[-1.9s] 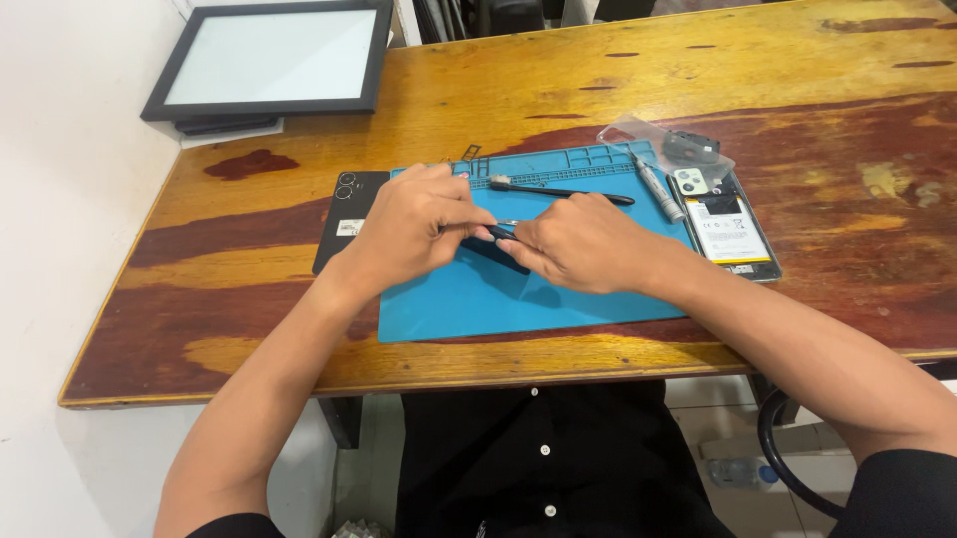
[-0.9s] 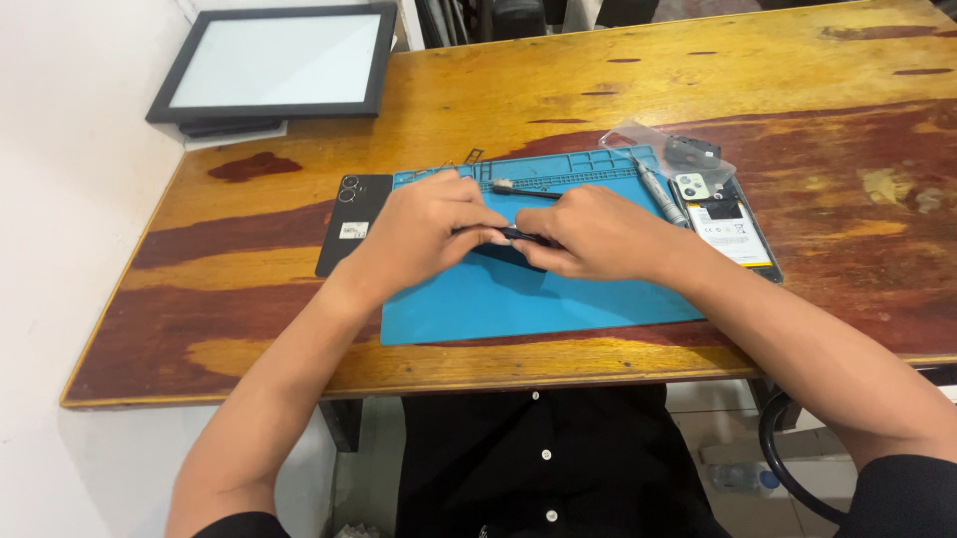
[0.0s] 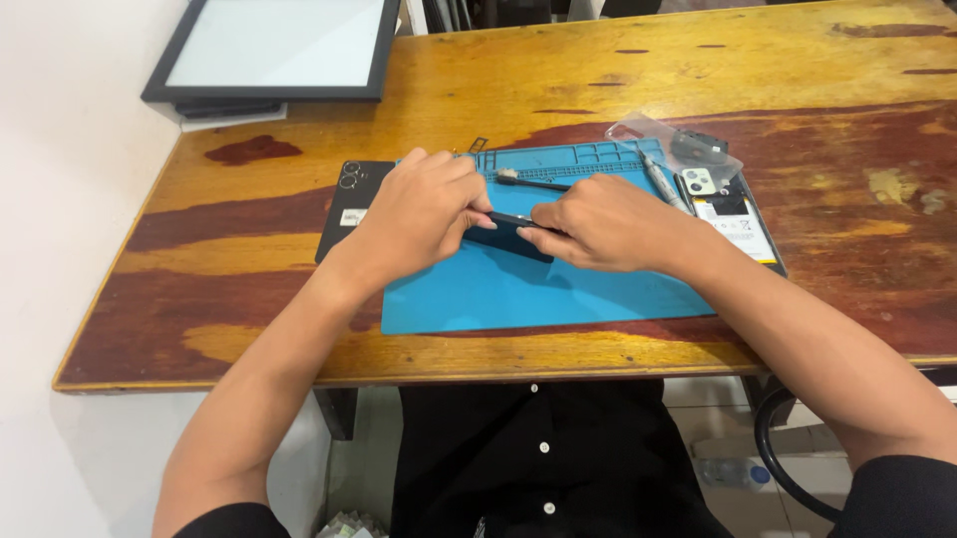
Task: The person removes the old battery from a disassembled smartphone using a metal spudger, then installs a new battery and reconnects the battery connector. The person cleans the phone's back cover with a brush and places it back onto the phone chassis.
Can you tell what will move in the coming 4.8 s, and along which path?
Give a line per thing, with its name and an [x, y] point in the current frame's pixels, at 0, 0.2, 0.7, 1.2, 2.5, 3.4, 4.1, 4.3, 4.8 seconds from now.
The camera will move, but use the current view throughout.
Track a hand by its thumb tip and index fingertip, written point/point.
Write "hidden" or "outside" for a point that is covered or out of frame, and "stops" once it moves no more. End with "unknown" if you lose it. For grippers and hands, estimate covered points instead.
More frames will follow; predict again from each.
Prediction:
opened black smartphone chassis with battery: [496, 233] [496, 235] [486, 231] [487, 232] [503, 207] [523, 211] [514, 205] [507, 205] [502, 220]
left hand: [487, 220]/[473, 215] [491, 222]/[481, 215] [470, 228]/[462, 210] [466, 237]/[462, 214] [491, 179]/[487, 164] [520, 207]/[512, 173] [492, 220]/[476, 205] [486, 214]/[473, 203] [492, 224]/[479, 204]
right hand: [526, 242]/[566, 241] [516, 240]/[542, 230] [514, 240]/[541, 235] [515, 251]/[547, 238] [530, 219]/[583, 219] [528, 208]/[526, 174] [535, 213]/[542, 192] [530, 216]/[526, 196] [526, 230]/[534, 213]

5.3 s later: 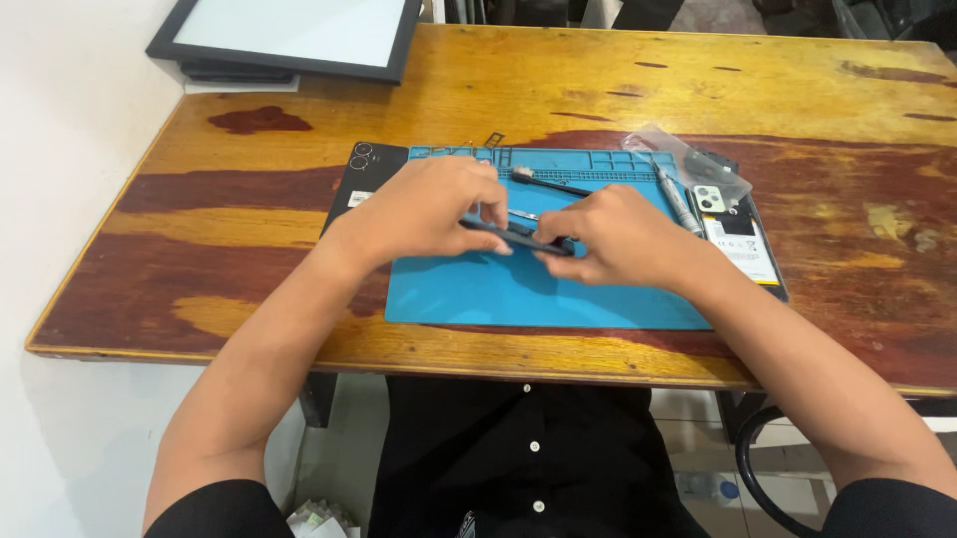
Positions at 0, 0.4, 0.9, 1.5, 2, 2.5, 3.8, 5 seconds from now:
opened black smartphone chassis with battery: [505, 236] [498, 243] [501, 245] [498, 257] [500, 258] [501, 260] [505, 261] [551, 282]
left hand: [499, 250]/[489, 225] [483, 283]/[492, 213] [483, 286]/[493, 213] [490, 298]/[508, 232] [495, 298]/[506, 232] [447, 301]/[486, 232] [465, 307]/[470, 236] [458, 190]/[445, 167]
right hand: [547, 261]/[547, 245] [541, 296]/[545, 262] [549, 297]/[538, 255] [561, 297]/[545, 225] [565, 302]/[546, 227] [578, 297]/[561, 233] [583, 301]/[572, 233] [642, 161]/[646, 152]

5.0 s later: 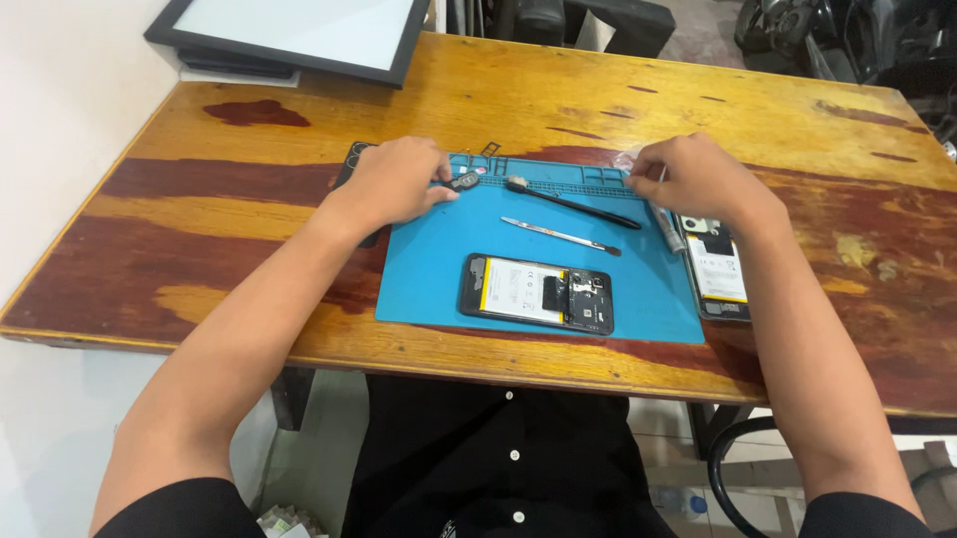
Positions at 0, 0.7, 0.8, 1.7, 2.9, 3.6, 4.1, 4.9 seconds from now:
black-handled cleaning brush: [573, 205] [573, 205] [573, 205] [542, 209] [540, 212] [535, 209] stops
silver precision screwdriver: [664, 223] [669, 209] [661, 198] [597, 192] [587, 187] [588, 184] [615, 191] [567, 183]
small black and silver phone module: [461, 182] [467, 195] hidden hidden hidden [421, 205] hidden hidden
left hand: [454, 200]/[442, 177] [500, 205]/[499, 167] [510, 204]/[516, 166] [467, 203]/[474, 190] [502, 217]/[498, 203] [540, 207]/[545, 185] [518, 181]/[510, 178] [485, 168]/[496, 180]
right hand: [633, 184]/[636, 175] [652, 215]/[652, 188] [648, 208]/[650, 191] [573, 201]/[573, 195] [574, 200]/[578, 194] [544, 196]/[547, 209] [597, 146]/[561, 173] [552, 197]/[541, 165]

